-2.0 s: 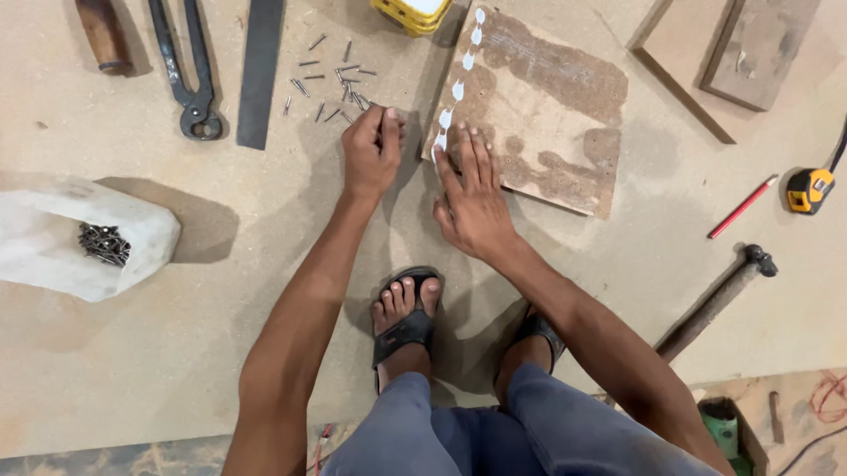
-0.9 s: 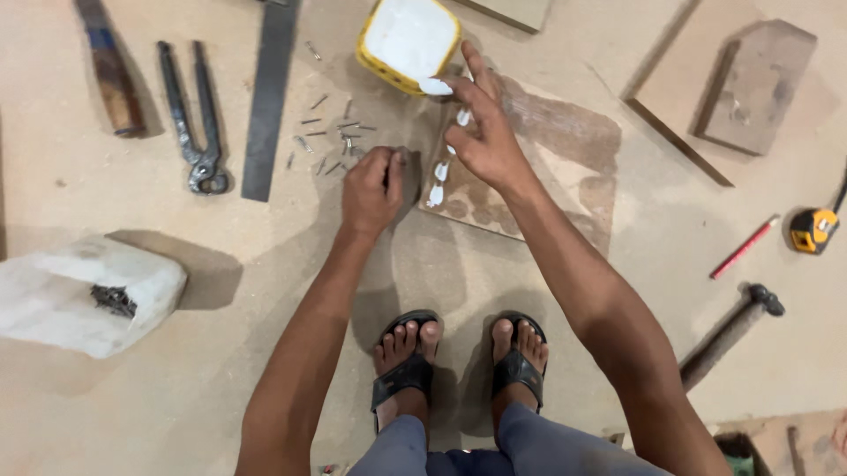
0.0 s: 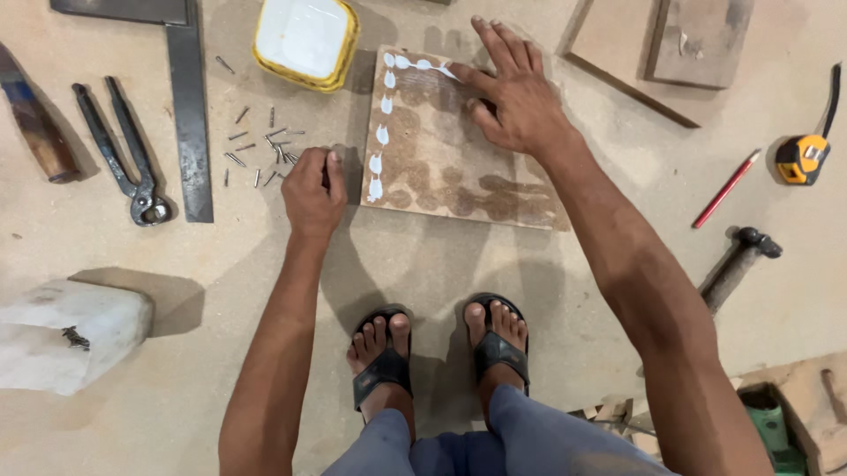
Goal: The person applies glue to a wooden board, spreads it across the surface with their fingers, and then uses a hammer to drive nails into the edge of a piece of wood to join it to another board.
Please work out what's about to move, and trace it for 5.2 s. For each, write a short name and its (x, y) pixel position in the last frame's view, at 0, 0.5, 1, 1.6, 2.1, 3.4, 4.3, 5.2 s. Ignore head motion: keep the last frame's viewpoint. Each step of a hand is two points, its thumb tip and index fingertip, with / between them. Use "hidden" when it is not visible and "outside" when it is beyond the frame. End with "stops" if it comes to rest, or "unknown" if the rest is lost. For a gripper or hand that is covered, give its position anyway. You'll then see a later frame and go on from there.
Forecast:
right hand: (483, 107)/(456, 67) (538, 132)/(521, 83) (554, 136)/(556, 85) (373, 116)/(363, 33) (325, 87)/(331, 25) (562, 197)/(562, 148) (519, 174)/(536, 119) (527, 267)/(542, 216)

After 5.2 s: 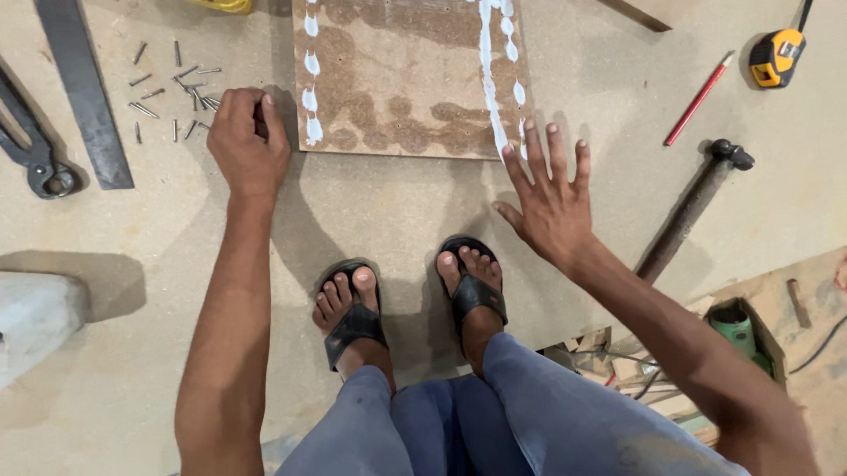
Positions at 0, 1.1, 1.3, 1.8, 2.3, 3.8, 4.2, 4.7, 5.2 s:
right hand: (494, 205)/(505, 148) (257, 17)/outside (307, 80)/(283, 7) (358, 66)/outside (368, 193)/(346, 127) (264, 45)/outside (249, 28)/outside (371, 92)/(351, 21) (408, 119)/(404, 53)

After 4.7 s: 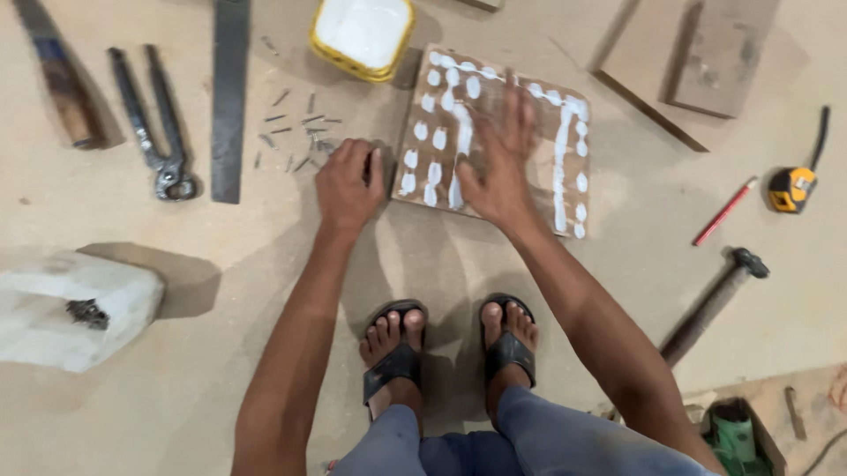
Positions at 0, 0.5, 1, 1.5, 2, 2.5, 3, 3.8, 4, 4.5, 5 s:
right hand: (467, 162)/(467, 106) (489, 187)/(498, 136) (476, 235)/(486, 189) (360, 108)/(362, 21) (384, 122)/(393, 68) (516, 144)/(525, 93) (497, 239)/(508, 193) (512, 202)/(537, 153) (507, 231)/(537, 179) (563, 212)/(590, 166) (673, 84)/(775, 56)

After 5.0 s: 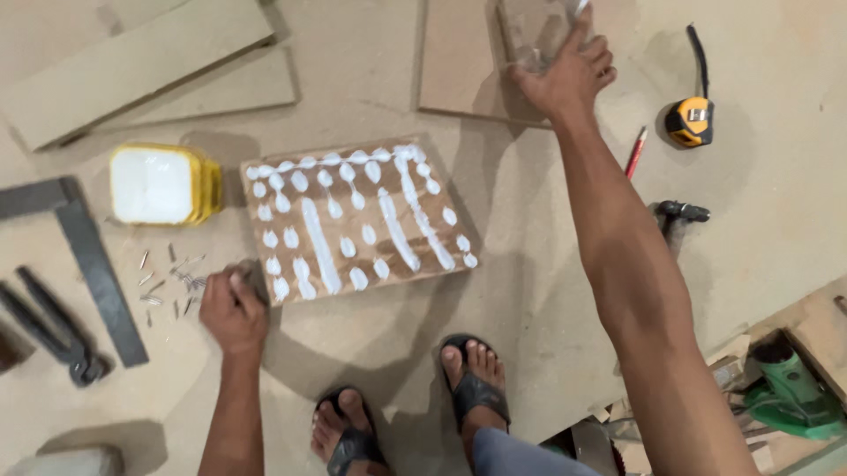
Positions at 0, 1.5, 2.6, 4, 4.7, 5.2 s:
small dark stained wooden block: (540, 26) (682, 69) stops
left hand: (235, 275)/(242, 272) (456, 96)/(467, 61) (449, 96)/(468, 62) (438, 95)/(471, 55) stops
right hand: (513, 74)/(592, 8) (559, 106)/(556, 55) (579, 88)/(562, 50) (488, 65)/(497, 28) (509, 118)/(514, 78) (545, 110)/(513, 70)

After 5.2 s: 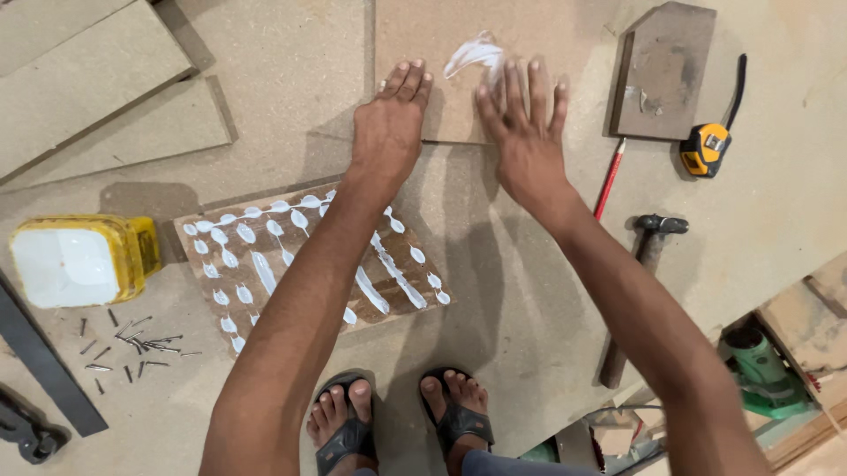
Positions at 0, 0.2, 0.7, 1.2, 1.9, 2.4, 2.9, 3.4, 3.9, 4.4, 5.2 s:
square wooden board with glue dabs and nails: (312, 264) (312, 264) (312, 264) (312, 264) (312, 264) (312, 264) (312, 264) (312, 264) (324, 286) (325, 266) (461, 58)
small dark stained wooden block: (666, 73) (666, 73) (666, 73) (666, 73) (666, 73) outside outside (25, 271) (16, 264) stops
left hand: (400, 110)/(427, 73) (407, 106)/(426, 72) (416, 112)/(421, 68) (406, 109)/(423, 66) (396, 112)/(426, 64) (325, 153)/(343, 102) (5, 353)/outside (20, 284)/(41, 273) (175, 369)/(216, 347) (148, 322)/(154, 308) (350, 34)/outside
right hand: (518, 128)/(481, 86) (546, 97)/(522, 54) (546, 127)/(532, 72) (525, 169)/(519, 115) (610, 108)/(635, 71) (652, 23)/(719, 3) (114, 331)/outside (333, 189)/(347, 122) (458, 324)/(472, 277) (518, 246)/(560, 190) (595, 108)/(674, 59)

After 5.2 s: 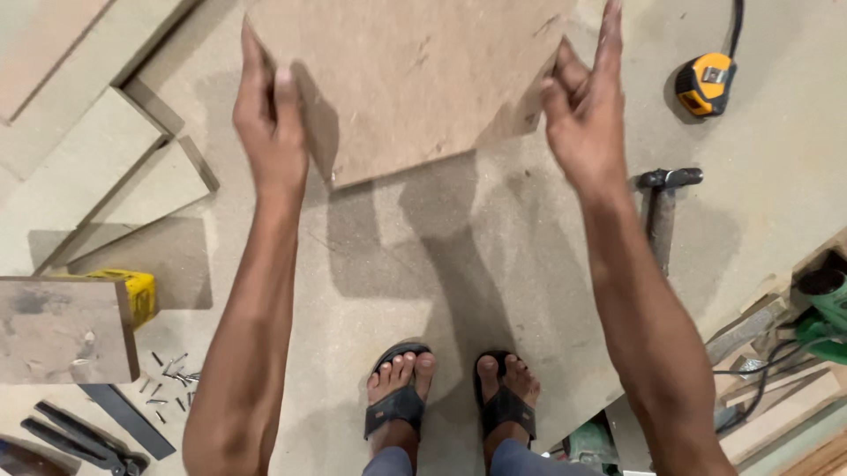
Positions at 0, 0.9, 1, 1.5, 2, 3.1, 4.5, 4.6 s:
square wooden board with glue dabs and nails: (404, 66) (431, 77) (431, 78) (433, 82) (432, 85) (419, 88) (403, 107) (401, 109)
left hand: (287, 76)/(247, 28) (324, 48)/(331, 45) (327, 48)/(335, 44) (331, 45)/(330, 48) (330, 50)/(328, 64) (347, 171)/(333, 127) (447, 182)/(428, 131) (452, 174)/(438, 130)
right hand: (551, 82)/(620, 9) (549, 81)/(573, 13) (546, 81)/(568, 11) (547, 82)/(560, 17) (543, 82)/(553, 22) (501, 149)/(505, 116) (490, 165)/(494, 139) (492, 165)/(495, 138)

